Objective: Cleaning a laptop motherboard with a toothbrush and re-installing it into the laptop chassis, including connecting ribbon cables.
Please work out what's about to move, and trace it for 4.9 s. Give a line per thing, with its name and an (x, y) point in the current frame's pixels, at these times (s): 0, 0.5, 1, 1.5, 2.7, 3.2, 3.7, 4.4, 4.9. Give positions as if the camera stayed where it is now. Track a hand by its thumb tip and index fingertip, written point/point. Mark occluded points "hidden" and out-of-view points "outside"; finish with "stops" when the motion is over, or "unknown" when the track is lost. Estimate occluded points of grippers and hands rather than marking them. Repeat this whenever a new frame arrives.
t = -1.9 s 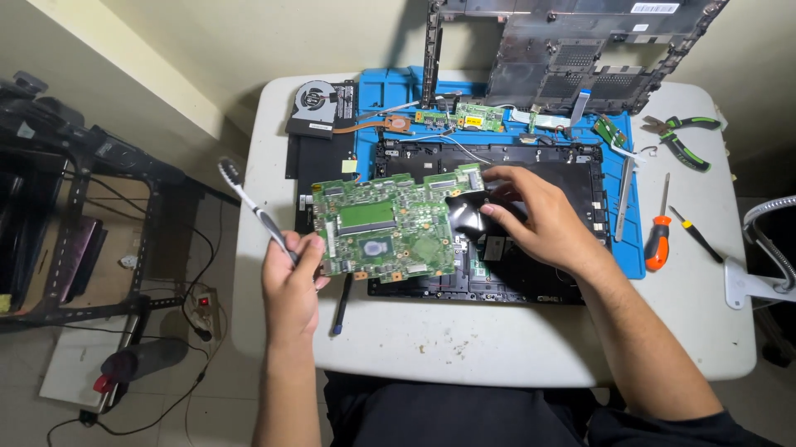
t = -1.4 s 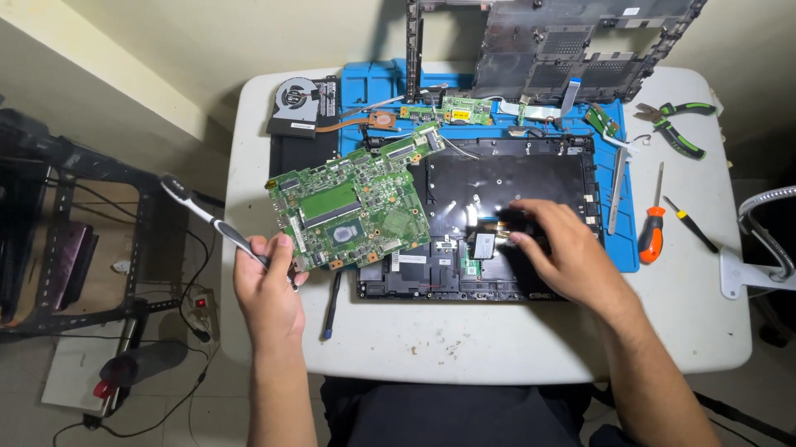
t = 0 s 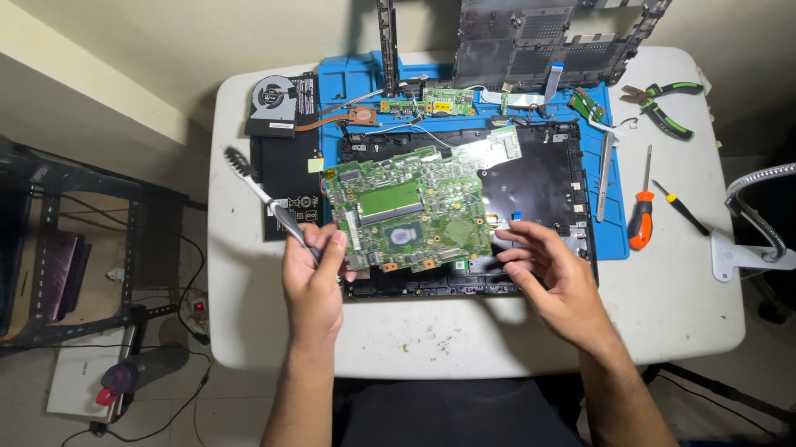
green laptop motherboard: (410, 210) (261, 182) (404, 178) (505, 181) (525, 161) (521, 171) stops
black and white toothbrush: (277, 210) (128, 253) (269, 215) (379, 242) (391, 167) (381, 171) (381, 180) stops
left hand: (340, 234)/(316, 242) (205, 249)/(186, 266) (344, 235)/(320, 242) (466, 282)/(430, 257) (440, 211)/(412, 204) (441, 219)/(412, 209) stops
right hand: (511, 266)/(513, 225) (531, 258)/(536, 225) (486, 277)/(479, 240) (521, 257)/(529, 244) (606, 122)/(584, 118) (586, 150)/(590, 123) (580, 161)/(583, 140) (583, 168)/(602, 144) (587, 168)/(606, 157)

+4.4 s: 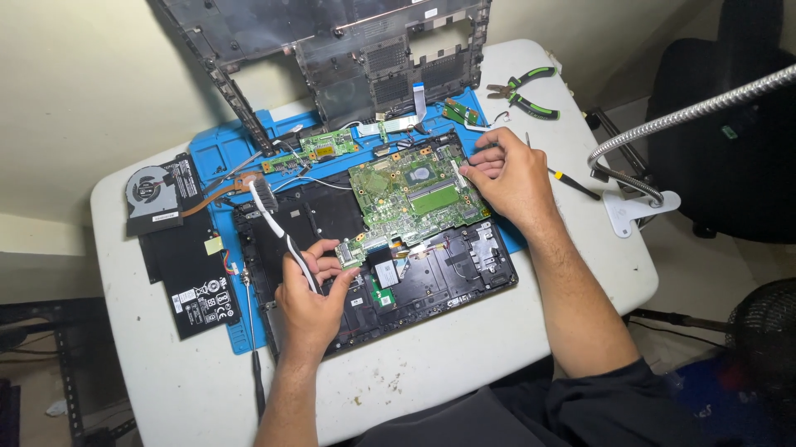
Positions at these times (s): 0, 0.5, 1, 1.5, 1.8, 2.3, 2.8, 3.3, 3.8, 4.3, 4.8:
green laptop motherboard: (415, 194) (415, 194) (386, 192) (379, 275) (385, 284) stops
black and white toothbrush: (287, 240) (287, 237) (226, 247) (252, 339) (290, 335) (301, 309) (285, 266) (289, 245) (281, 253) stops
left hand: (352, 268)/(319, 270) (353, 267)/(318, 268) (314, 277)/(271, 280) (304, 358)/(258, 375) (314, 364)/(287, 356) (314, 366)/(294, 344) (274, 302)/(267, 300) (310, 263)/(295, 254) (410, 150)/(415, 140) (421, 124)/(422, 124) (415, 140)/(417, 141)
right hand: (466, 173)/(475, 146) (469, 172)/(482, 158) (450, 168)/(473, 152) (439, 272)/(449, 247) (440, 283)/(449, 255) (441, 284)/(442, 258) (467, 177)/(474, 167) (474, 134)/(466, 118) (458, 149)/(452, 128) (459, 149)/(459, 128) (459, 151)/(445, 132)

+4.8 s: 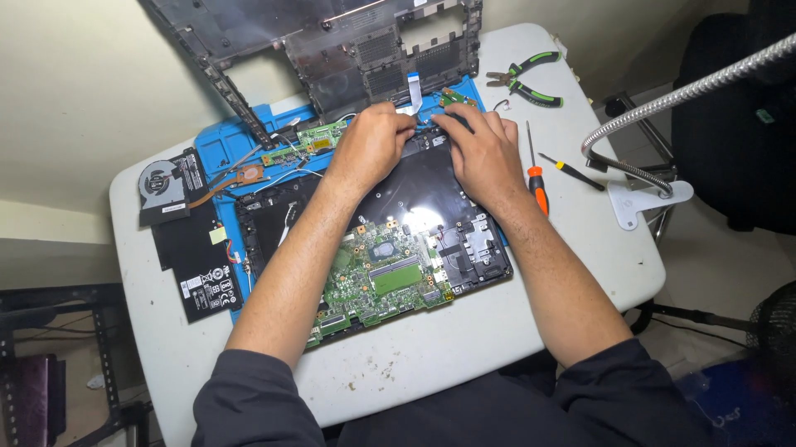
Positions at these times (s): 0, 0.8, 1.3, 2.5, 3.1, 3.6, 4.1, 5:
right hand: (453, 142)/(439, 123) (435, 130)/(429, 125) (432, 129)/(432, 127) (432, 130)/(428, 129) (432, 131)/(431, 129) (430, 128)/(428, 129) (428, 125)/(425, 126) (481, 112)/(471, 106)

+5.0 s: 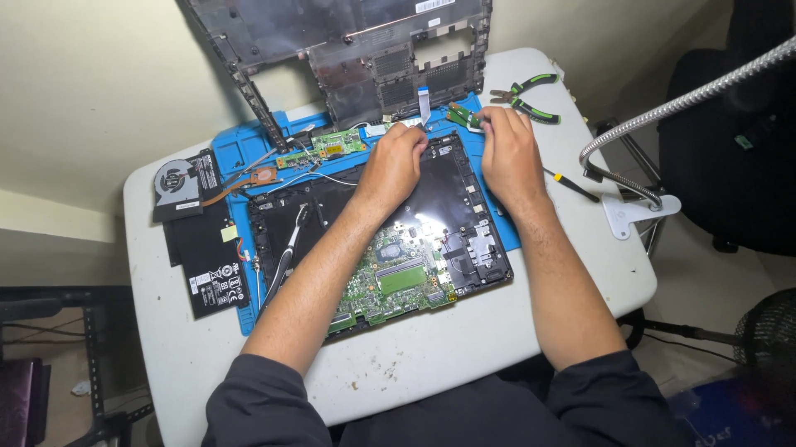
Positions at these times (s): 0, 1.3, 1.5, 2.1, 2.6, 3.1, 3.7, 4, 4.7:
left hand: (423, 146)/(426, 147) (415, 159)/(421, 158) (415, 156)/(420, 157) (414, 157)/(421, 158) (410, 152)/(410, 153) (390, 157)/(393, 148) (388, 171)/(388, 168) (397, 172)/(397, 159) (383, 177)/(384, 171)
right hand: (488, 124)/(478, 118) (459, 159)/(446, 149) (457, 163)/(445, 153) (456, 165)/(438, 151) (459, 167)/(436, 149) (471, 154)/(453, 134) (475, 156)/(460, 141) (467, 165)/(449, 149) (464, 172)/(444, 154)

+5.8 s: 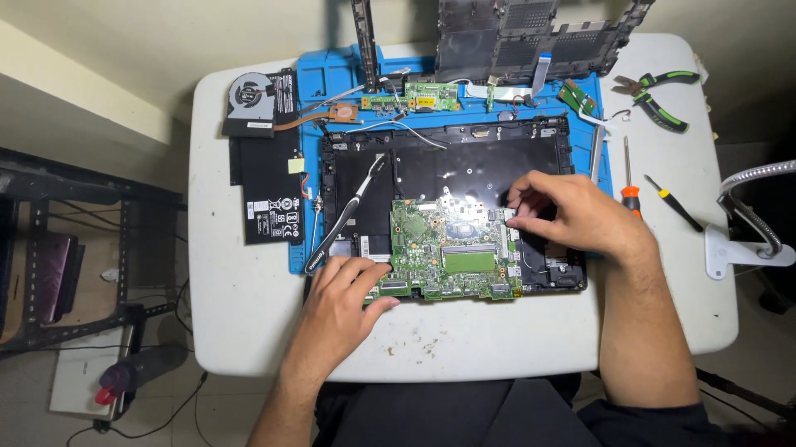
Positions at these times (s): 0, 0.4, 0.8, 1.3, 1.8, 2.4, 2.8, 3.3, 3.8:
green laptop motherboard: (451, 253) (474, 227) (503, 210) (510, 193) (511, 194) (510, 206) (514, 207) (505, 194) (504, 199)
left hand: (396, 303)/(387, 268) (414, 274)/(409, 245) (450, 250)/(442, 226) (460, 226)/(454, 205) (460, 229)/(455, 207) (424, 233)/(429, 229) (425, 231)/(434, 225) (448, 230)/(443, 202) (447, 233)/(443, 208)
right hand: (512, 226)/(514, 206) (539, 193)/(549, 170) (570, 147)/(574, 144) (578, 135)/(581, 142) (582, 133)/(585, 141) (593, 184)/(611, 194) (600, 191)/(615, 199) (556, 157)/(561, 143) (547, 166)/(550, 150)

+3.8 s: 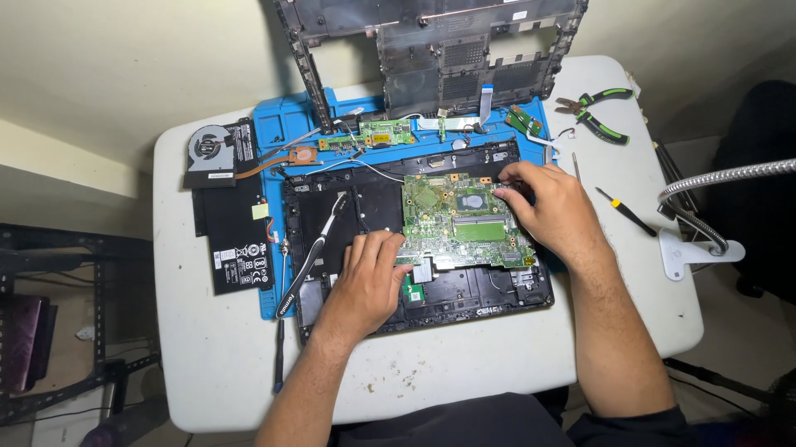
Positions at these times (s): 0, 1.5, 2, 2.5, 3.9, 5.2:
green laptop motherboard: (465, 225) (464, 196) (464, 197) (458, 200) (418, 204) (464, 205)
left hand: (410, 266)/(405, 240) (417, 241)/(409, 220) (417, 241)/(409, 220) (418, 253)/(408, 228) (365, 250)/(361, 229) (418, 250)/(408, 227)
right hand: (500, 191)/(501, 176) (537, 174)/(531, 167) (533, 177)/(529, 168) (512, 158)/(509, 144) (461, 128)/(462, 124) (546, 181)/(540, 168)

